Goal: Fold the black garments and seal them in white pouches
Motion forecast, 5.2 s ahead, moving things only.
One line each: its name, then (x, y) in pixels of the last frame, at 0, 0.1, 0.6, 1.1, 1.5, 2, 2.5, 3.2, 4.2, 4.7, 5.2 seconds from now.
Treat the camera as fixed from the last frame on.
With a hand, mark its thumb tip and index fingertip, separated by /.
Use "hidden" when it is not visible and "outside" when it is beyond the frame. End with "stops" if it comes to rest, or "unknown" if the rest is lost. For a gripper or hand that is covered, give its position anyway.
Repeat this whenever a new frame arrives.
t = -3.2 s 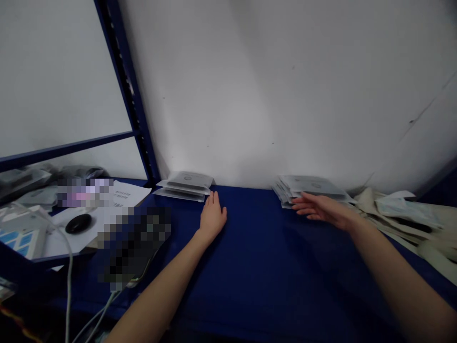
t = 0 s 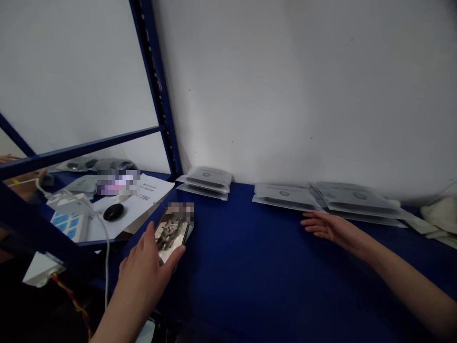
left hand: (174, 243)/(151, 224) (174, 245)/(150, 226) (156, 260)/(160, 243) (149, 268)/(151, 250) (148, 278)/(154, 264) (163, 261)/(165, 241) (153, 253)/(150, 234) (162, 250)/(161, 230) (324, 235)/(317, 234) unknown
right hand: (309, 214)/(303, 214) (309, 214)/(302, 214) (309, 215)/(302, 213) (309, 214)/(302, 214) (309, 214)/(301, 214) (308, 214)/(301, 213) (309, 215)/(302, 214) (312, 211)/(308, 211) (319, 212)/(311, 210) (315, 214)/(319, 215) (314, 211)/(325, 216)

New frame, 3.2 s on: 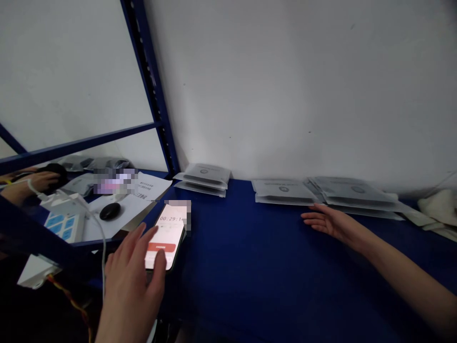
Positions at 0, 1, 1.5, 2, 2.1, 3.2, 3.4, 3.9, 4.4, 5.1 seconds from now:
frosted white zip pouch: (285, 191) (287, 189) (286, 191) (287, 190) (287, 191) (295, 192) (296, 192) (303, 191) (298, 189) (297, 195)
black garment: hidden hidden hidden hidden hidden hidden (283, 196) (283, 196) (273, 195) (296, 191)
left hand: (159, 249)/(158, 228) (323, 230)/(316, 229) unknown
right hand: (311, 206)/(307, 206) (318, 207)/(310, 204) (314, 209)/(318, 209) (313, 205)/(324, 210) (315, 205)/(326, 210) (313, 204)/(315, 207) (315, 204)/(314, 206) (298, 213)/(289, 207) (279, 205)/(272, 201) (318, 194)/(315, 187)

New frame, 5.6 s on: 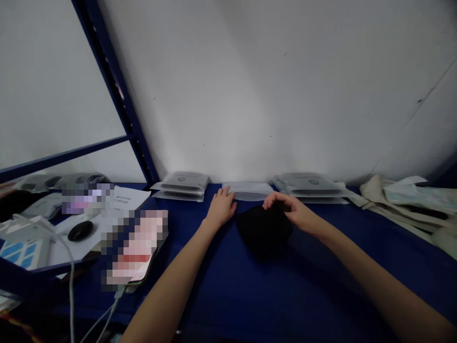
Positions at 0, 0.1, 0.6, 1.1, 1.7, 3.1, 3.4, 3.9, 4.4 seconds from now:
black garment: (264, 230) (265, 231) (259, 239) (255, 225) (259, 224) (273, 279) (274, 273) (267, 263) (270, 267)
left hand: (234, 203)/(236, 195) (240, 199)/(241, 198) (265, 230)/(269, 219) (211, 216)/(211, 224) (239, 192)/(240, 191) (208, 285)/(217, 274) (232, 286)/(225, 246) (225, 267)/(224, 236) (196, 307)/(198, 285)
right hand: (271, 214)/(270, 209) (273, 213)/(271, 206) (279, 222)/(274, 222) (311, 231)/(302, 235) (280, 204)/(278, 207) (368, 317)/(349, 299) (334, 324)/(314, 281) (310, 296)/(301, 254) outside/(311, 323)

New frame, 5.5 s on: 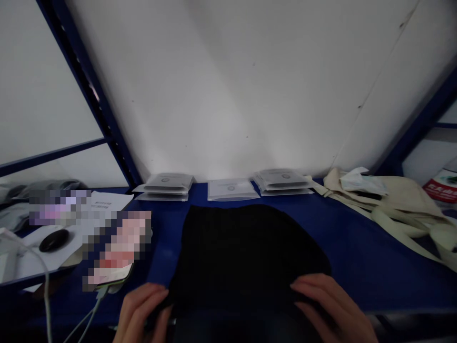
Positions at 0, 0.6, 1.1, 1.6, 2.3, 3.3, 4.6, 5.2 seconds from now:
black garment: (245, 257) (240, 227) (239, 227) (241, 226) (243, 228) (226, 221) (224, 219) (225, 217)
left hand: (163, 297)/(168, 295) (196, 201)/(193, 201) (192, 205)/(191, 205) (190, 205)/(187, 204) (193, 207)/(188, 212) (195, 204)/(191, 209) (192, 218)/(185, 225) (193, 219)/(188, 221)
right hand: (299, 298)/(292, 289) (263, 200)/(265, 205) (303, 256)/(292, 240) (296, 219)/(303, 231) (305, 214)/(302, 226) (262, 204)/(261, 206) (235, 216)/(228, 221) (243, 213)/(241, 208)

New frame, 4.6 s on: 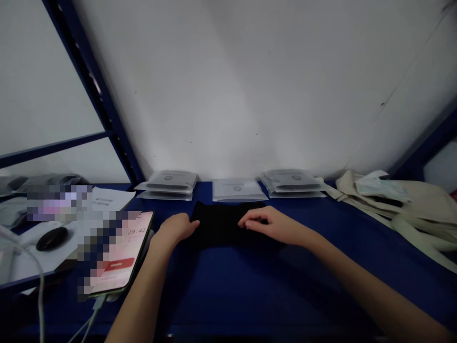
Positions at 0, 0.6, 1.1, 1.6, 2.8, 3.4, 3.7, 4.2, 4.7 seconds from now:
black garment: (231, 224) (232, 221) (232, 222) (231, 218) (238, 207) (248, 225) (246, 222) (250, 230) (249, 223)
left hand: (197, 222)/(189, 228) (198, 223)/(192, 224) (201, 237)/(192, 236) (197, 220)/(192, 224) (252, 227)/(257, 224) (278, 261)/(279, 250) (253, 260)/(261, 247) (237, 234)/(240, 224) (236, 221)/(228, 210)
right hand: (245, 223)/(238, 227) (252, 218)/(249, 212) (253, 219)/(249, 214) (254, 219)/(250, 213) (252, 219)/(247, 215) (262, 202)/(260, 205) (268, 218)/(267, 214) (265, 235)/(272, 239) (263, 221)/(258, 220)

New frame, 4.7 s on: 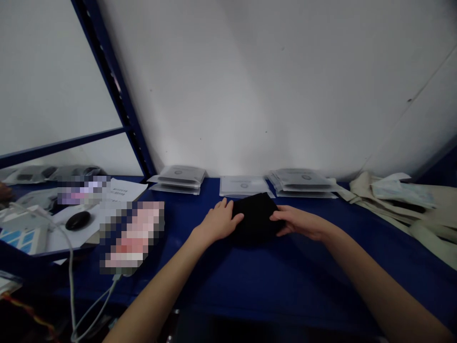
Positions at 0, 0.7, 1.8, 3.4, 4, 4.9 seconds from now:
black garment: (254, 218) (253, 206) (249, 202) hidden hidden hidden
left hand: (242, 215)/(234, 205) (228, 204)/(233, 193) (234, 200)/(231, 194) (234, 202)/(232, 192) (233, 202)/(231, 195) (222, 198)/(225, 198)
right hand: (269, 217)/(263, 216) (267, 210)/(259, 208) (263, 195)/(269, 188) (239, 184)/(235, 179) (241, 205)/(245, 194) (245, 207)/(247, 198)

